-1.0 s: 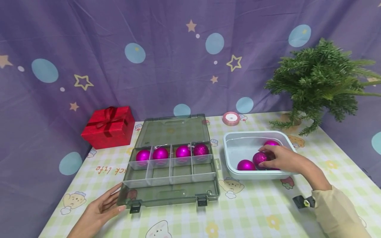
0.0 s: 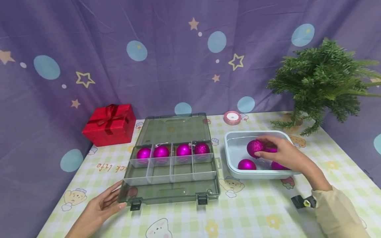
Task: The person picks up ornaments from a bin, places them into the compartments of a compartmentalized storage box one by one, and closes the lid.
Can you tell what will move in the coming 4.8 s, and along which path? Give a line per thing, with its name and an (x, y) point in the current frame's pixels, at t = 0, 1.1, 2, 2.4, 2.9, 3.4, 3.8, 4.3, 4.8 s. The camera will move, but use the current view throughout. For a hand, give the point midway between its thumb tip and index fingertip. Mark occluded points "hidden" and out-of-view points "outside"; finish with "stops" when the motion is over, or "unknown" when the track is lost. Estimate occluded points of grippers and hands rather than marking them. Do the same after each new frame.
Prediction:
glittery magenta ball ornament: (255, 148) (233, 145) (211, 149) (204, 152) (204, 166) stops
right hand: (250, 147) (228, 143) (206, 146) (200, 151) (202, 151) (212, 149) (223, 148) (236, 149) (243, 156)

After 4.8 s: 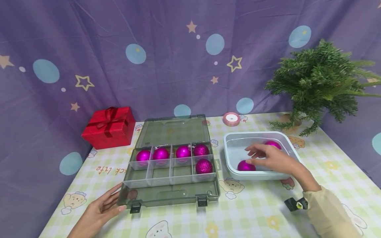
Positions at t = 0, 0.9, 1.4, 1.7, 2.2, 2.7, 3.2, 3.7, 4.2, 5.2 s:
smooth magenta ball ornament: (246, 167) (245, 167) (244, 158) (242, 153) (235, 148) (221, 148) (205, 151) (193, 155) (186, 158) (181, 170)
right hand: (242, 157) (241, 166) (241, 156) (238, 151) (231, 147) (218, 146) (202, 148) (189, 153) (182, 156) (201, 151)

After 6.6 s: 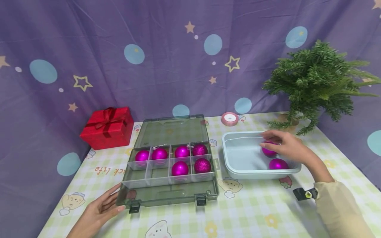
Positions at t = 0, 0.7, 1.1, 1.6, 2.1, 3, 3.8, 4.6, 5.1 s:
smooth magenta ball ornament: (270, 148) (269, 149) (269, 148) (262, 150) (249, 145) (218, 147) (192, 152) (173, 157) (171, 158)
right hand: (257, 141) (258, 142) (258, 145) (253, 149) (241, 145) (212, 147) (185, 151) (166, 157) (164, 158)

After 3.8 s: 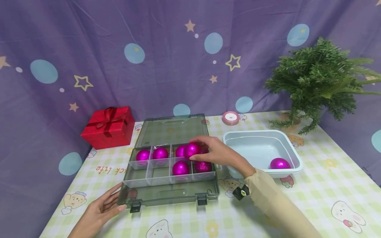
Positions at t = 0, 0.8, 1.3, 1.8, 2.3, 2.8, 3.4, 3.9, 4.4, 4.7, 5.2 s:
smooth magenta ball ornament: (193, 151) (173, 156) (172, 157) (165, 157) (160, 158) (161, 171) stops
right hand: (185, 151) (167, 156) (164, 157) (157, 156) (152, 159) (153, 157) (176, 149) (203, 143) (228, 144) (242, 144) (260, 148)

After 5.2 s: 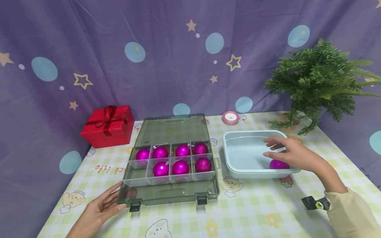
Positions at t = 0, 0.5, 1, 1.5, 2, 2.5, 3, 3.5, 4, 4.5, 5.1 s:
smooth magenta ball ornament: (279, 165) (279, 165) (268, 164) (255, 152) (240, 146) (224, 144) (206, 144) (191, 147) (178, 151) (166, 153) (158, 155)
right hand: (260, 148) (264, 153) (258, 160) (248, 148) (235, 144) (218, 141) (201, 141) (186, 144) (171, 149) (158, 150) (149, 153)

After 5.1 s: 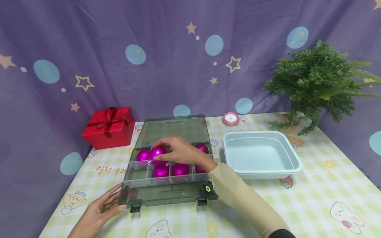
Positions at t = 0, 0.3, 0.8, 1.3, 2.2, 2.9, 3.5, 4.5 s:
smooth magenta ball ornament: (158, 155) (152, 158) (143, 160) (139, 173) stops
left hand: (120, 192) (120, 192) (120, 192) (120, 192) (118, 180) (124, 133) (127, 127) (127, 126)
right hand: (149, 154) (144, 155) (134, 159) (132, 161) (172, 133) (198, 117) (199, 114) (197, 117)

